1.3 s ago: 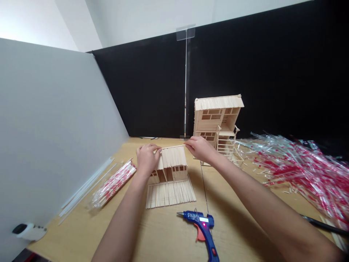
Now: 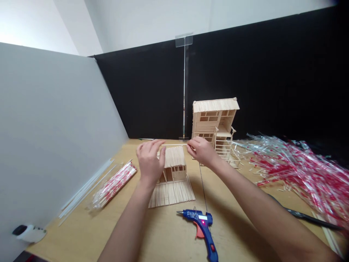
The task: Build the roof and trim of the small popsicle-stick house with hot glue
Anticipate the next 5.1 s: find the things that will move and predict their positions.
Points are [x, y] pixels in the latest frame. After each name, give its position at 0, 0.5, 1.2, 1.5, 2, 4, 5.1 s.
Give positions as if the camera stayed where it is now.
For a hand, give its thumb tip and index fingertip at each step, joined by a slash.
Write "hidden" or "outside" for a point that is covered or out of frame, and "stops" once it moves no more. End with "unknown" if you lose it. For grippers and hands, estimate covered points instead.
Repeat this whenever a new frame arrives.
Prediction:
thin wooden stick: [174, 145] [203, 170] [239, 184] [241, 183] [255, 191] [174, 149] [172, 145]
black cutting pliers: [294, 213] [294, 213] [302, 228] [295, 213] [268, 221] [270, 215] [285, 217]
left hand: [164, 147]/[165, 141] [202, 174]/[200, 174] [230, 194]/[226, 200] [235, 192]/[231, 200] [242, 195]/[240, 198] [174, 151]/[174, 151] unknown
right hand: [188, 145]/[188, 149] [205, 172]/[207, 177] [300, 235]/[295, 211] [295, 226]/[282, 212] [256, 230]/[249, 224] [265, 221]/[277, 218] [183, 144]/[180, 145]

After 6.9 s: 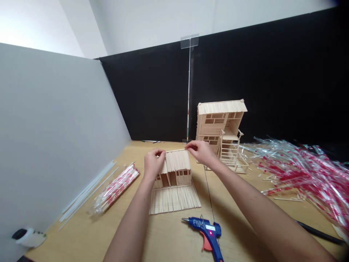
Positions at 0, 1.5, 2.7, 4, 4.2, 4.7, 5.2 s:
thin wooden stick: [176, 151] [171, 151] [210, 219] [196, 210] [195, 207] [192, 203] [189, 199]
blue hot glue gun: [208, 231] [208, 231] [225, 186] [228, 213] [227, 213] [225, 215] [223, 216]
left hand: [164, 152]/[166, 153] [166, 151]/[169, 152] [214, 215]/[214, 218] [198, 206]/[196, 206] [197, 206]/[195, 205] [194, 203]/[191, 202] [191, 201]/[188, 201]
right hand: [190, 149]/[185, 149] [219, 254]/[218, 257] [211, 201]/[214, 194] [223, 216]/[219, 225] [222, 217]/[218, 226] [219, 218]/[216, 230] [218, 220]/[214, 230]

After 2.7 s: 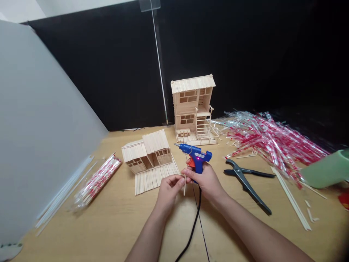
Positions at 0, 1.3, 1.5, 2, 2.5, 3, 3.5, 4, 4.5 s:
thin wooden stick: [185, 185] [173, 180] [172, 179] [169, 176] [166, 174] [164, 174] [159, 171] [157, 171] [154, 171]
blue hot glue gun: [197, 156] [197, 176] [197, 177] [195, 179] [193, 180] [193, 180] [191, 181] stops
left hand: [187, 180]/[188, 183] [174, 177]/[173, 178] [173, 177]/[172, 177] [170, 175]/[169, 176] [167, 174]/[166, 175] [164, 174]/[163, 175] [161, 173]/[159, 173] [159, 173]/[158, 172] [155, 172]/[153, 172]
right hand: [183, 170]/[187, 164] [193, 179]/[191, 187] [192, 180]/[191, 188] [190, 182]/[189, 192] [189, 183]/[188, 192] [189, 183]/[186, 193] [187, 184]/[185, 193] [187, 186]/[184, 194] [186, 187]/[183, 198]

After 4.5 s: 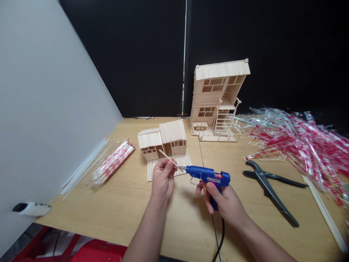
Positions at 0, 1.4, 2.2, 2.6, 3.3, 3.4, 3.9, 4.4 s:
thin wooden stick: [171, 161] [160, 153] [168, 117] [170, 118] [171, 120] stops
blue hot glue gun: [210, 178] [200, 183] [192, 193] stops
left hand: [173, 162]/[170, 161] [163, 153]/[160, 153] [169, 119]/[168, 119] [170, 120]/[170, 120] stops
right hand: [206, 181]/[199, 192] [198, 184]/[196, 200] [192, 195]/[201, 206] stops

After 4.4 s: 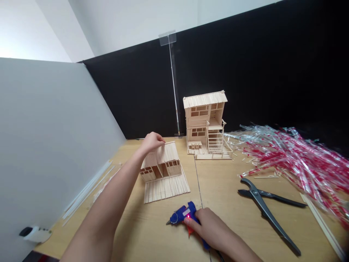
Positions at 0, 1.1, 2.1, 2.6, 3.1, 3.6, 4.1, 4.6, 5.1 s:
left hand: [162, 144]/[165, 144] [158, 145]/[161, 145] [158, 146]/[160, 146] [166, 147]/[168, 141] [168, 152]/[168, 139] [166, 152]/[163, 139] [159, 154]/[155, 142] [160, 154]/[158, 144] [163, 153]/[162, 142]

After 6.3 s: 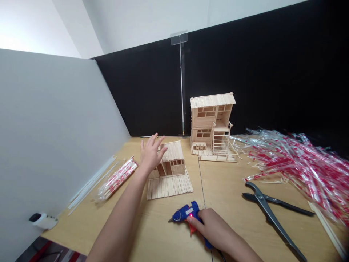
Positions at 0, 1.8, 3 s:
left hand: [167, 148]/[165, 138] [81, 216]/[80, 227] [111, 177]/[107, 193]

